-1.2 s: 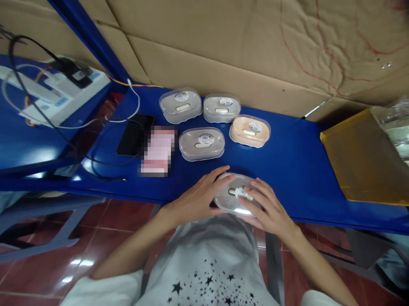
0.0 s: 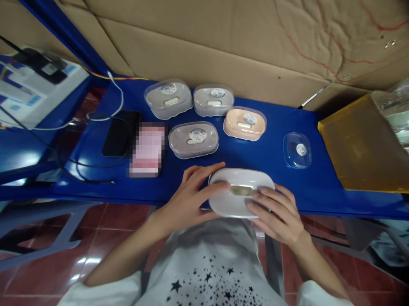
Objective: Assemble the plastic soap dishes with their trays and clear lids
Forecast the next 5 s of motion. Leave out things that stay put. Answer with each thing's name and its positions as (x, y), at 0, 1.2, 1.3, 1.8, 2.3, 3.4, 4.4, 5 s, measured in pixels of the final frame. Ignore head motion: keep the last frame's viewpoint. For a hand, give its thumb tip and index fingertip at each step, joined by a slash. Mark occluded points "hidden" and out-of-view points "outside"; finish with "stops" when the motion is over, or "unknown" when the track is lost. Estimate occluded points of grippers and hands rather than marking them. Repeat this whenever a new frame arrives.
grey slotted soap dish insert: (241, 193) (234, 184) (235, 183) (235, 182) (232, 185) (236, 181) (234, 179) (232, 180)
clear lid with sticker: (297, 150) (297, 150) (297, 150) (297, 150) (297, 150) (237, 179) (235, 178) (233, 177)
left hand: (225, 210)/(228, 185) (218, 201)/(218, 193) (218, 199)/(218, 192) (218, 199)/(220, 191) (215, 200)/(220, 194) (220, 196)/(225, 186) (219, 195)/(226, 187) (216, 196)/(223, 184)
right hand: (253, 212)/(247, 206) (248, 203)/(246, 192) (248, 202)/(246, 190) (248, 201)/(245, 189) (247, 205)/(242, 189) (250, 201)/(246, 185) (246, 197)/(241, 182) (245, 196)/(239, 181)

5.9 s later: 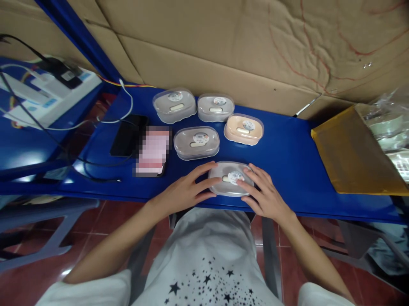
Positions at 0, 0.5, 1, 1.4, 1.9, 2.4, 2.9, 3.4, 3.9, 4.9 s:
grey slotted soap dish insert: (231, 179) (232, 178) (233, 177) (233, 177) (290, 160) (316, 169) (316, 169) (316, 169) (316, 169) (311, 135)
grey slotted soap dish insert: (197, 144) (197, 144) (197, 144) (197, 144) (207, 145) (226, 148) (228, 147) (234, 146) (235, 142) (245, 161)
peach slotted soap dish insert: (243, 130) (243, 130) (243, 130) (243, 130) (243, 130) (249, 124) (259, 129) (259, 134) (265, 127) (278, 121)
clear lid with sticker: (232, 178) (233, 175) (235, 175) (237, 176) (281, 155) (340, 128) stops
clear lid with sticker: (197, 140) (197, 140) (197, 140) (197, 140) (208, 141) (225, 138) (227, 127) stops
clear lid with sticker: (245, 127) (245, 127) (245, 127) (245, 127) (245, 127) (255, 121) (271, 124) (297, 119) stops
left hand: (214, 194)/(223, 181) (215, 193)/(226, 176) (217, 194)/(227, 176) (217, 192)/(227, 176) (203, 151)/(204, 138) (229, 142)/(227, 129) (231, 161)/(231, 150) (232, 155)/(236, 150) (231, 152)/(238, 146) (212, 115)/(217, 98)
right hand: (242, 197)/(237, 182) (246, 196)/(240, 178) (244, 197)/(242, 180) (243, 196)/(241, 180) (293, 157)/(295, 149) (247, 136)/(246, 121) (254, 133)/(258, 121) (256, 136)/(254, 133) (266, 133)/(260, 123) (300, 142)/(296, 136)

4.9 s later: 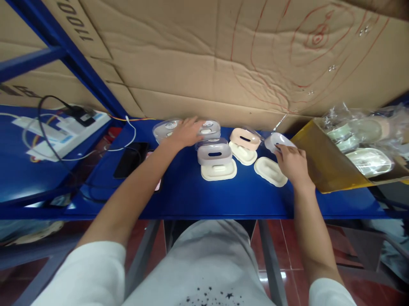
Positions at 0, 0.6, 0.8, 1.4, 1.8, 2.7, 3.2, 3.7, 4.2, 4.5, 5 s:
grey slotted soap dish insert: (279, 144) (287, 160) stops
grey slotted soap dish insert: (214, 154) (214, 154) (214, 154) (214, 154) (214, 154) (214, 154) (214, 154) (214, 154) (225, 164) (222, 157) (219, 145)
grey slotted soap dish insert: (208, 131) (219, 138) (218, 137) (236, 138) (259, 130) (265, 135) stops
grey slotted soap dish insert: (166, 132) (166, 132) (166, 132) (166, 132) (175, 131) (202, 149) (204, 142) (201, 128) (183, 143) stops
clear lid with sticker: (212, 144) (212, 144) (212, 144) (212, 144) (212, 144) (212, 144) (212, 144) (218, 154) hidden hidden hidden
clear lid with sticker: (166, 128) (166, 128) (166, 128) (166, 128) (173, 127) (197, 133) (181, 127) stops
cream soap dish tray: hidden hidden hidden hidden (216, 140) (226, 139) (223, 135) stops
cream soap dish tray: hidden hidden hidden hidden hidden hidden (209, 152) (198, 144) stops
left hand: (202, 137)/(205, 124) (225, 141)/(226, 126) (221, 145)/(218, 139) (225, 140)/(229, 135) (182, 137)/(179, 125) (203, 143)/(204, 138) (207, 145)/(208, 142) (203, 137)/(207, 133) (227, 177)/(233, 161) (220, 165)/(222, 163) (221, 155)/(221, 151)
right hand: (276, 152)/(274, 147) (247, 137)/(241, 131) (265, 135)/(261, 124) (240, 145)/(236, 138) (259, 136)/(263, 127) (231, 148)/(228, 139) (231, 149)/(226, 144) (220, 161)/(217, 151) (262, 137)/(260, 131) (259, 141)/(251, 136) (227, 158)/(224, 150)

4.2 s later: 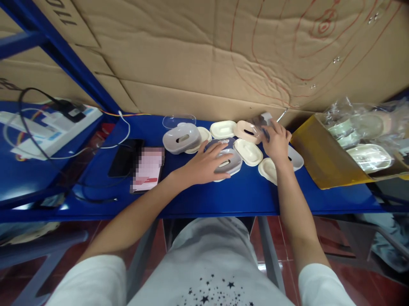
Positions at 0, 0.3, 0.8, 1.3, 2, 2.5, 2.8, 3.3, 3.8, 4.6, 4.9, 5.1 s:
grey slotted soap dish insert: (225, 162) (222, 153) (219, 142) (233, 132) (221, 134) stops
grey slotted soap dish insert: (181, 139) (181, 139) (181, 139) (181, 139) (181, 139) (181, 139) (181, 139) (186, 141) (214, 172) (211, 175) stops
clear lid with sticker: hidden hidden hidden (215, 124) (215, 124) (215, 124) (215, 124) (215, 124) (215, 124) (215, 125) (207, 137) (215, 168)
cream soap dish tray: (220, 174) (220, 174) (220, 174) (219, 163) (212, 174) (211, 174) (208, 176) (210, 178) (210, 178) hidden hidden hidden
left hand: (227, 174)/(233, 158) (219, 163)/(221, 160) (221, 152)/(220, 148) (221, 182)/(225, 171) (196, 191)/(193, 203) (212, 190)/(212, 173) (203, 178)/(203, 165) (185, 153)/(189, 149) (208, 185)/(213, 181) (209, 189)/(210, 185) (208, 186)/(200, 164) (210, 188)/(199, 163)
right hand: (263, 133)/(261, 127) (260, 137)/(251, 133) (227, 155)/(224, 147) (236, 144)/(232, 142) (278, 181)/(275, 192) (250, 172)/(248, 159) (252, 176)/(250, 165) (250, 178)/(246, 171) (234, 189)/(230, 173) (210, 133)/(207, 135) (223, 147)/(222, 148) (234, 171)/(232, 176)

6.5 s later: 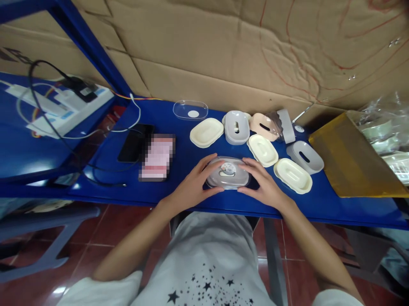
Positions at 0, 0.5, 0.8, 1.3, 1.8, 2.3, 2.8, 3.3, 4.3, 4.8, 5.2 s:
grey slotted soap dish insert: (305, 156) (305, 156) (305, 156) (305, 156) (305, 156) (286, 163) (245, 174) (243, 177) (243, 178) stops
grey slotted soap dish insert: (286, 126) (286, 126) (286, 126) (286, 126) (286, 126) (286, 126) (286, 126) (286, 126) (308, 122) (314, 122) (314, 122)
grey slotted soap dish insert: (227, 173) (227, 174) (227, 174) (216, 151) (216, 150) (212, 151) stops
clear lid with sticker: (227, 171) (227, 172) (227, 172) (215, 149) (216, 147) (212, 147) stops
cream soap dish tray: (293, 176) (293, 176) (293, 176) (290, 173) (251, 176) (252, 175) hidden hidden hidden hidden hidden
left hand: (222, 188)/(225, 162) (219, 190)/(224, 167) (219, 189)/(222, 166) (212, 172)/(219, 151) (214, 169)/(219, 157) (240, 189)/(240, 183) (233, 191)/(238, 171) (233, 191)/(238, 178) (231, 189)/(237, 179) stops
right hand: (239, 190)/(237, 166) (238, 191)/(234, 170) (237, 191)/(233, 169) (280, 180)/(283, 167) (265, 181)/(260, 169) (285, 180)/(283, 170) (251, 192)/(239, 181) (244, 196)/(236, 185) (285, 131)/(295, 123) (273, 134)/(281, 129) (284, 127)/(285, 129)

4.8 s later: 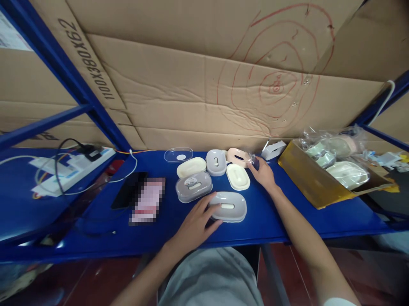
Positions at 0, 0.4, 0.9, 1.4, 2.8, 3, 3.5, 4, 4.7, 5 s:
grey slotted soap dish insert: (227, 207) (226, 208) (224, 204) (224, 205) (219, 202) (218, 199) (216, 191) (214, 187) stops
peach slotted soap dish insert: (239, 157) (239, 157) (239, 157) (239, 157) (239, 157) (243, 166) (246, 171) (246, 171) (244, 178) (248, 194)
clear lid with sticker: (252, 158) (247, 158) (225, 199) (224, 201) (220, 198) (219, 196) (216, 188) (215, 184) stops
cream soap dish tray: (238, 177) (238, 177) (238, 177) (238, 177) (240, 178) (241, 182) (255, 193) (256, 193) (248, 201) (249, 207)
left hand: (219, 220)/(222, 207) (219, 221)/(220, 208) (218, 218)/(208, 188) (220, 221)/(212, 195) (213, 213)/(214, 197) (211, 211)/(217, 202) (209, 204)/(212, 191) (243, 208)/(252, 205) (243, 211)/(251, 204) (240, 211)/(245, 201)
right hand: (249, 164)/(254, 158) (253, 157)/(257, 158) (240, 211)/(230, 199) (231, 218)/(225, 204) (239, 175)/(236, 169) (232, 187)/(229, 180) (254, 188)/(249, 190) (256, 170)/(250, 163) (248, 186)/(246, 185) (251, 212)/(245, 206)

